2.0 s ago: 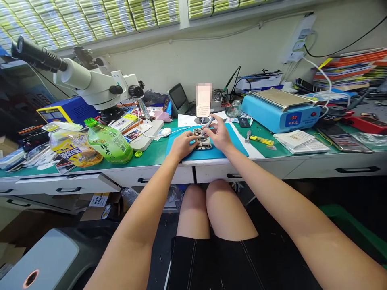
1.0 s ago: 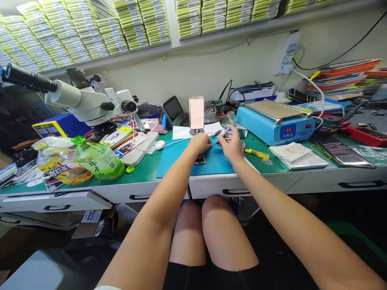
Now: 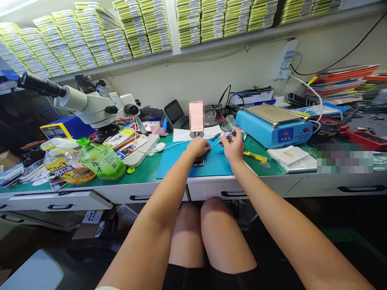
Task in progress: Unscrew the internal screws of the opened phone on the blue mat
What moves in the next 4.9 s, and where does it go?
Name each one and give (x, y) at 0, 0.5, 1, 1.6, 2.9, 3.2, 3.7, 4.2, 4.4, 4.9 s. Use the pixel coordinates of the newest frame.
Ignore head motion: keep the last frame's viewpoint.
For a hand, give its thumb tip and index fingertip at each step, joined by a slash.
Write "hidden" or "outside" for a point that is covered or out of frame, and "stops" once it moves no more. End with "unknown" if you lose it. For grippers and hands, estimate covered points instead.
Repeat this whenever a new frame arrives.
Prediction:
gray precision screwdriver: (219, 137) (217, 136) (213, 139) (206, 143) (199, 149) stops
left hand: (211, 148)/(209, 144) (191, 151)/(188, 144) (191, 155)/(189, 148) stops

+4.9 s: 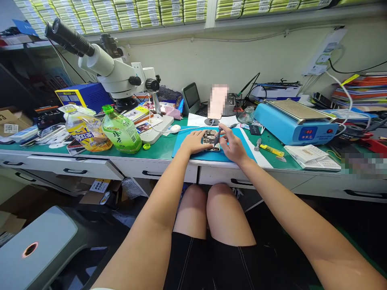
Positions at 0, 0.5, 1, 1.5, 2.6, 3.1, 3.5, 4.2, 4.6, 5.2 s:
gray precision screwdriver: (218, 136) (219, 134) (219, 135) (219, 134) (227, 130) (228, 129) (249, 124) (251, 125) (249, 126) (232, 121)
right hand: (215, 138)/(214, 128) (218, 138)/(217, 122) (215, 139)/(217, 122) (215, 140)/(217, 122) (220, 134)/(227, 118) (223, 132)/(229, 117) (242, 126)/(253, 114) (245, 126)/(256, 115) (243, 128)/(253, 116) (227, 129)/(233, 111)

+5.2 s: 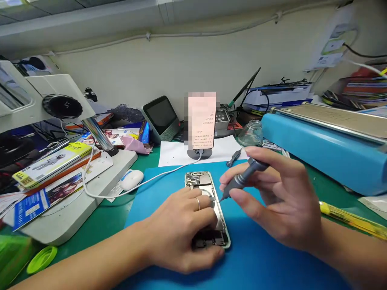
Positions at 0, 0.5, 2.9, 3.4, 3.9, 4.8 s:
gray precision screwdriver: (243, 178) (228, 184) (222, 191) (221, 190) (223, 192) (223, 195)
left hand: (222, 244)/(210, 236) (213, 233)/(204, 231) unknown
right hand: (231, 192)/(243, 153) (226, 195)/(221, 160) (222, 204)/(211, 172) (224, 203)/(211, 170) (225, 208)/(214, 170) (224, 207)/(213, 175)

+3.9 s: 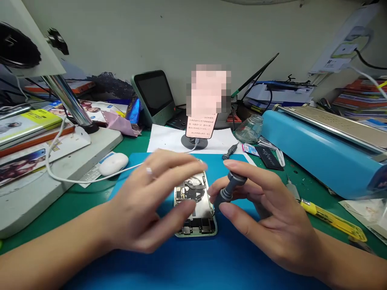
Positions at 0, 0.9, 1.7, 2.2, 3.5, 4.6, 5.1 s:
gray precision screwdriver: (229, 188) (229, 192) (228, 197) (232, 198) (230, 195) (259, 176) (306, 127)
left hand: (189, 200)/(209, 181) (200, 238)/(200, 214) (200, 236)/(194, 222) (201, 238)/(192, 223) (201, 237)/(191, 223) (208, 212)/(201, 215) (240, 181)/(228, 184)
right hand: (225, 206)/(227, 162) (224, 204)/(223, 168) (224, 212)/(224, 172) (229, 211)/(233, 175) (227, 206)/(230, 166) (244, 182)/(281, 142) (297, 129)/(330, 104)

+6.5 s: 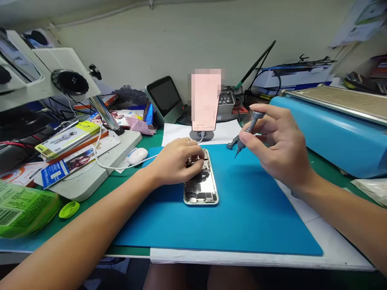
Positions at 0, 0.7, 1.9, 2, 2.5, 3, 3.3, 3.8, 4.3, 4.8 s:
left hand: (202, 162)/(202, 166) (206, 201)/(206, 197) (213, 204)/(205, 200) (213, 204)/(206, 200) (211, 201)/(212, 201) (212, 202)/(213, 202) (216, 202)/(208, 201) (212, 202)/(205, 201) (215, 203)/(206, 205) (211, 202)/(203, 203)
right hand: (238, 138)/(245, 109) (241, 138)/(248, 113) (240, 141)/(247, 116) (239, 141)/(246, 116) (240, 142)/(246, 117) (239, 142)/(245, 118) (240, 142)/(245, 118) (241, 142)/(246, 118) (240, 141)/(244, 117) (240, 140)/(242, 119)

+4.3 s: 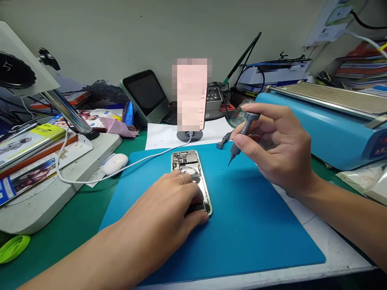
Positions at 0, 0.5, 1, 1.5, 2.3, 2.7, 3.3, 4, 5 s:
gray precision screwdriver: (243, 135) (242, 135) (242, 136) (242, 135) (242, 137) (243, 136) (250, 127) (250, 125) (248, 126)
small black phone module: (200, 207) (199, 208) (199, 207) (199, 208) (199, 207) (199, 208) (239, 185) (243, 177) (246, 182)
left hand: (208, 212)/(199, 215) (203, 211)/(195, 214) (199, 211)/(193, 211) (200, 211)/(197, 211) (198, 213)/(201, 211) (198, 213)/(204, 211) (232, 183)/(237, 183) (238, 174)/(241, 175) (222, 183)/(221, 178)
right hand: (233, 140)/(238, 111) (233, 138)/(236, 113) (230, 141)/(236, 113) (232, 139)/(236, 112) (234, 140)/(238, 112) (234, 140)/(238, 112) (242, 129)/(248, 103) (244, 125)/(246, 103) (242, 123)/(242, 101)

